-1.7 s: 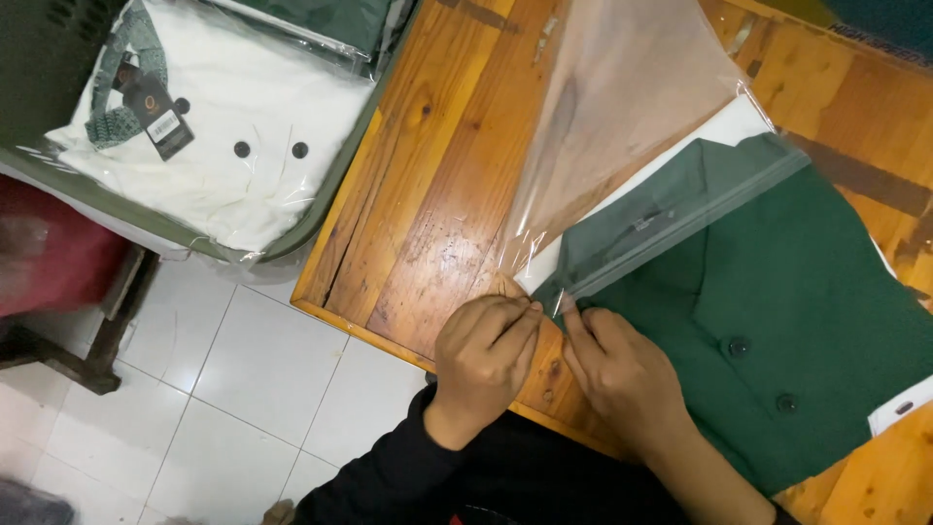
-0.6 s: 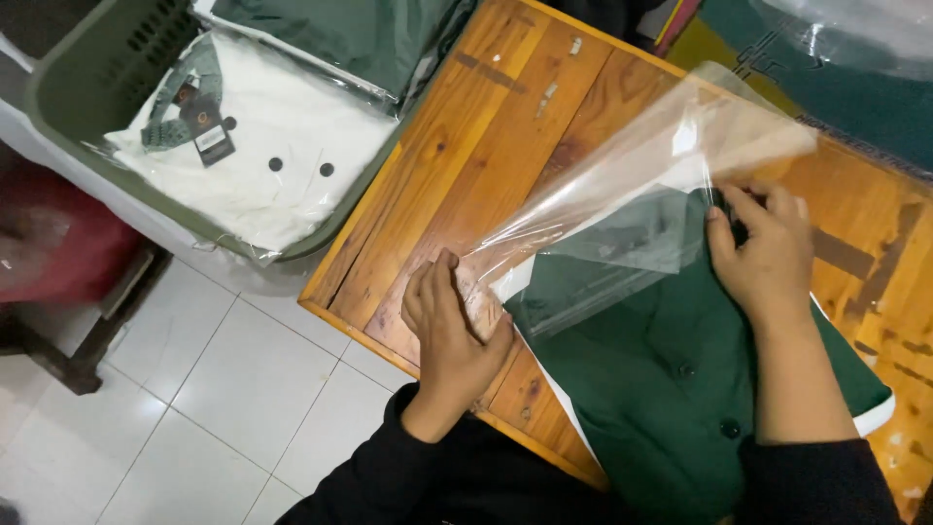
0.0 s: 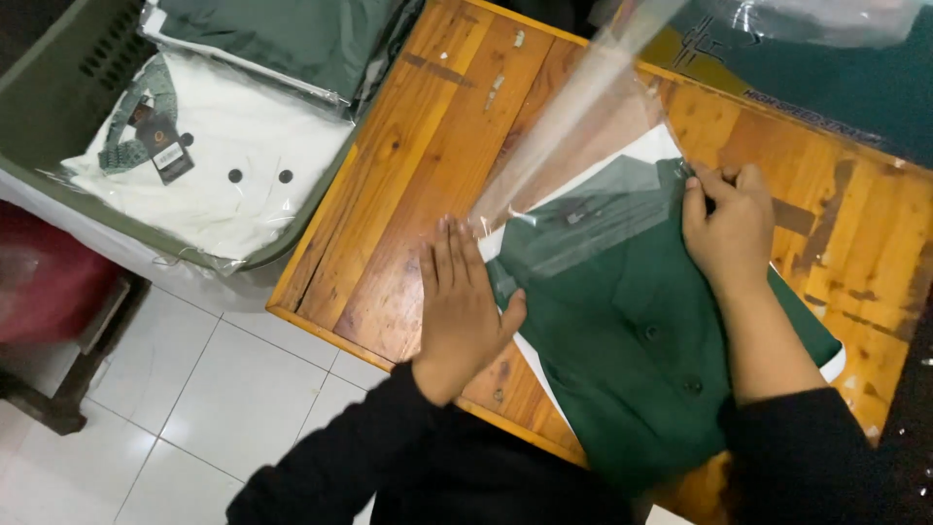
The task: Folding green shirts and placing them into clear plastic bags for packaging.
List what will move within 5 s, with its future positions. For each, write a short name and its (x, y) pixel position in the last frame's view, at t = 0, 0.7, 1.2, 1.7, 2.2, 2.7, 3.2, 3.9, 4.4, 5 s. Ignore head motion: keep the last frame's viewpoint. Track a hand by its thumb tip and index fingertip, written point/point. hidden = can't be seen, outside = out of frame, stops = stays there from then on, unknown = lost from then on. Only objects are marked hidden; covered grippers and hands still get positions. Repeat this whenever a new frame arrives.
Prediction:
folded green and white shirt: (649, 303) (584, 367) (582, 365) (591, 362) (587, 385) (597, 355) (586, 380) (634, 254) (643, 209) (638, 247)
clear plastic bag: (590, 160) (643, 195) (640, 194) (630, 259) (608, 328) (615, 292) (599, 326) (640, 228) (646, 199) (645, 218)
left hand: (523, 288)/(467, 225) (484, 227)/(476, 204) (486, 240)/(488, 243) (466, 310)/(465, 324) (438, 403)/(438, 407) (481, 329)/(481, 328) (467, 397)/(479, 353) (506, 354)/(522, 270) (503, 280)/(522, 254) (500, 315)/(501, 279)
right hand: (698, 183)/(693, 165) (741, 306)/(731, 310) (734, 315)/(724, 308) (729, 398)/(727, 426) (697, 501)/(696, 509) (737, 448)/(736, 440) (710, 481)/(728, 447) (672, 448)/(729, 364) (724, 362)/(730, 338) (751, 407)/(770, 404)

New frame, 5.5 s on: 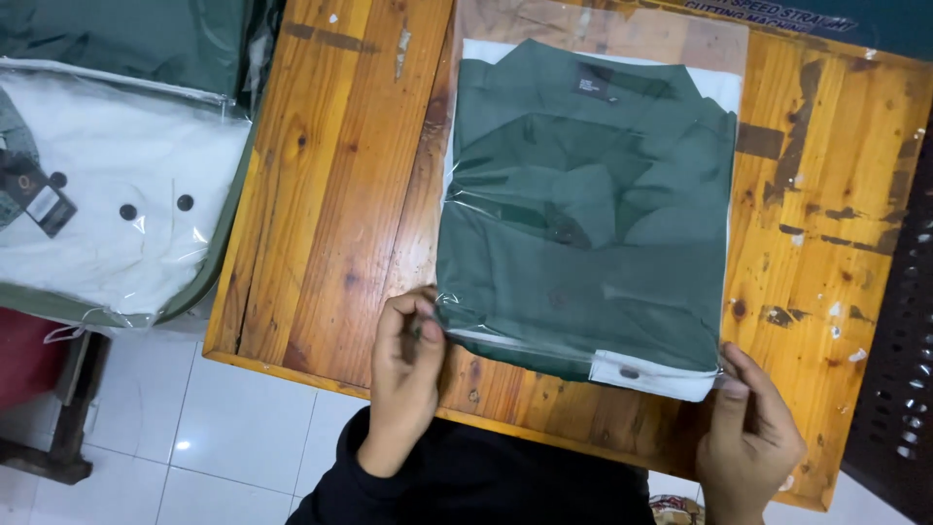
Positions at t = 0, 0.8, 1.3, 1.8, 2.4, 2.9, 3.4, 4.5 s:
folded green and white shirt: (586, 219) (583, 208) (584, 208) (589, 217) (578, 237) (589, 146) (580, 122) (571, 154)
clear plastic bag: (589, 193) (586, 191) (587, 194) (592, 208) (583, 223) (588, 157) (579, 142) (571, 168)
left hand: (431, 322)/(436, 313) (449, 298)/(435, 275) (442, 300)/(437, 280) (428, 292)/(421, 278) (438, 356)/(433, 328) (470, 287)/(463, 227) (453, 254)/(457, 228) (415, 298)/(418, 285)
right hand: (731, 377)/(734, 348) (691, 353)/(731, 322) (696, 387)/(685, 358) (709, 405)/(698, 387) (661, 413)/(672, 390) (692, 316)/(718, 301) (704, 270)/(706, 290) (709, 328)/(709, 310)

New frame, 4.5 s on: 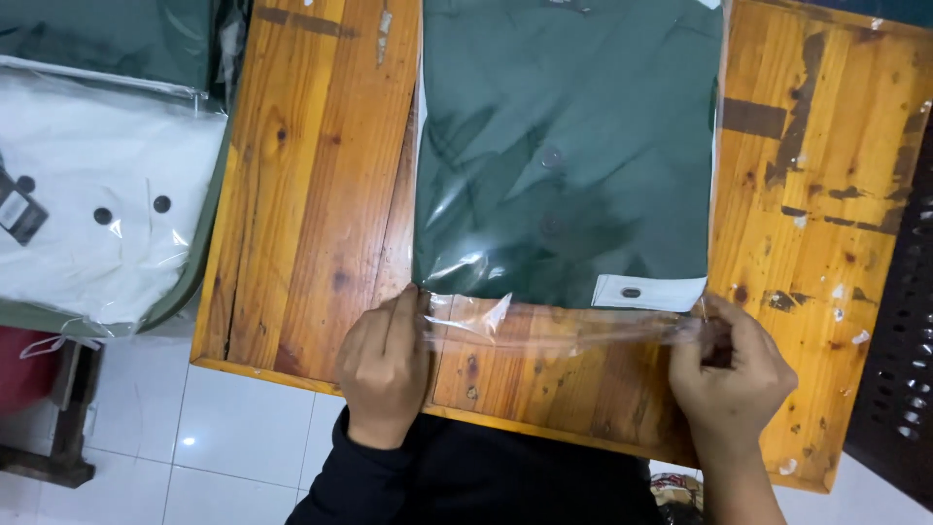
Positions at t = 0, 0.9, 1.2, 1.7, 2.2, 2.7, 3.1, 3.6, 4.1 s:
folded green and white shirt: (566, 146) (575, 154) (563, 157) (561, 157) (544, 167) (539, 177) (545, 234) (559, 254) (552, 254)
clear plastic bag: (566, 160) (567, 173) (558, 172) (553, 172) (543, 191) (545, 194) (550, 250) (559, 270) (554, 269)
left hand: (408, 300)/(411, 287) (433, 295)/(444, 280) (421, 297)/(431, 273) (435, 304)/(427, 273) (411, 366)/(447, 326) (522, 303)/(491, 208) (520, 373)/(495, 261) (550, 202)/(513, 84) (540, 211)/(504, 87)
right hand: (710, 321)/(710, 302) (702, 305)/(722, 297) (648, 327)/(713, 299) (679, 319)/(696, 288) (693, 358)/(683, 309) (581, 267)/(684, 193) (611, 328)/(686, 256) (589, 149)/(647, 57) (598, 159)/(648, 64)

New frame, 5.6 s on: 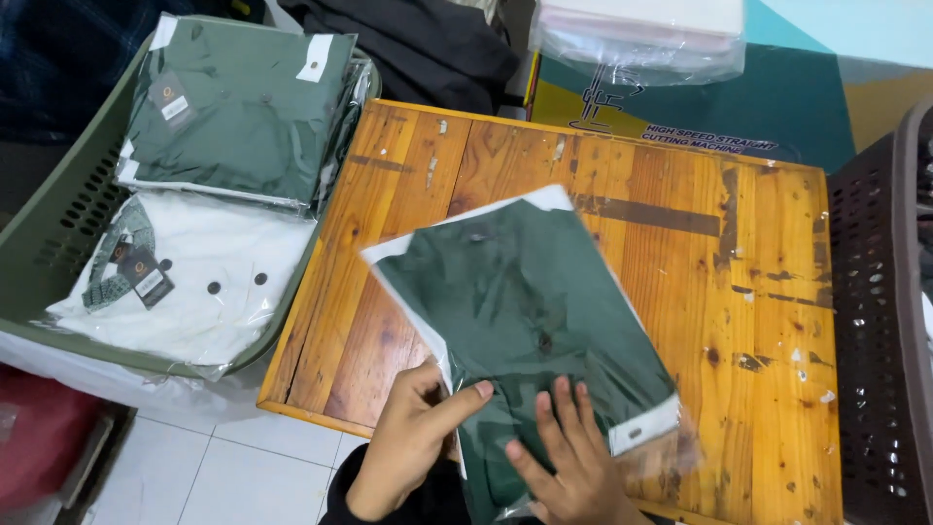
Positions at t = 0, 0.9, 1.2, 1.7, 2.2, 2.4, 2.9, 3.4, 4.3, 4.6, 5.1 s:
folded green and white shirt: (525, 347) (603, 255) (595, 222) (573, 231) stops
clear plastic bag: (531, 357) (607, 273) (603, 236) (596, 232) (603, 243) (603, 247) (603, 253) (608, 257) stops
left hand: (491, 387)/(493, 387) (574, 400)/(580, 319) (563, 408)/(571, 335) (525, 435)/(530, 384) (523, 416)/(525, 368) (521, 413)/(521, 373) (518, 410)/(523, 368) (520, 411)/(527, 372) (519, 402)/(525, 368) stops
right hand: (522, 511)/(511, 446) (652, 371)/(677, 308) (673, 332)/(707, 263) (540, 412)/(536, 385) (537, 399)/(536, 371) (543, 401)/(537, 380) (542, 407)/(534, 382) (548, 397)/(543, 386) (542, 390)/(539, 391) (545, 390)/(538, 393) (556, 418)/(552, 407)

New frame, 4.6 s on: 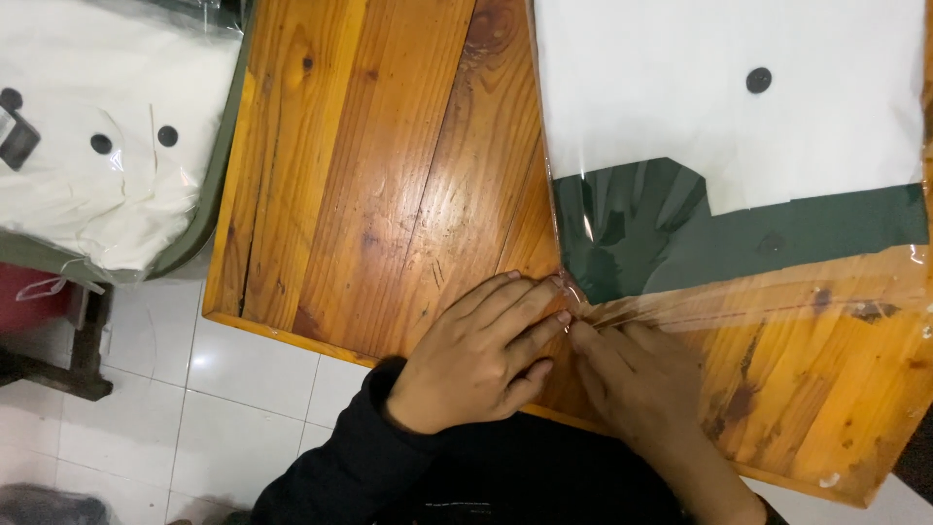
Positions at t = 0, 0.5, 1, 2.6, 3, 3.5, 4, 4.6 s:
folded green and white shirt: (732, 128) (732, 128) (732, 128) (732, 128) (730, 133) (707, 136) stops
clear plastic bag: (732, 149) (736, 145) (734, 149) (683, 158) (678, 152) (675, 154) (676, 157) (681, 147)
left hand: (557, 355)/(567, 314) (557, 353)/(568, 317) (559, 356)/(571, 317) (426, 268)/(446, 250) (485, 284)/(495, 287) (468, 279)/(477, 280) (487, 295)/(481, 284) (481, 302)/(483, 296)
right hand: (587, 331)/(577, 331) (591, 353)/(587, 338) (580, 337)/(577, 332) unknown

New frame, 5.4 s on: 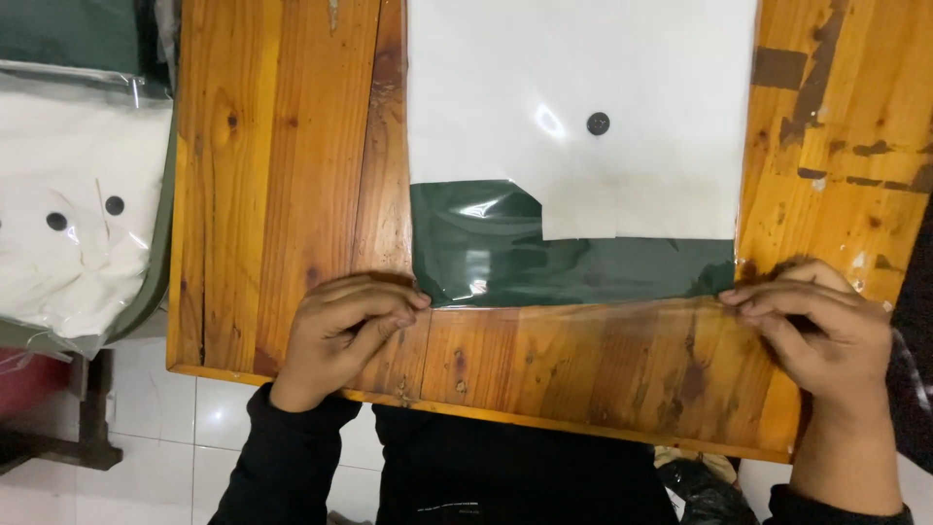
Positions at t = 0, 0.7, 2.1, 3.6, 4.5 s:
folded green and white shirt: (577, 140) (585, 145) (597, 125) (563, 168) (444, 243)
clear plastic bag: (577, 146) (585, 148) (596, 128) (563, 168) (444, 243)
left hand: (406, 314)/(415, 320) (418, 298)/(420, 298) (395, 289)/(374, 233) (484, 202)/(493, 175) (336, 185)/(276, 112)
right hand: (741, 313)/(741, 310) (750, 304)/(755, 305) (799, 254)/(798, 211) (606, 310)/(605, 258) (538, 238)/(570, 155)

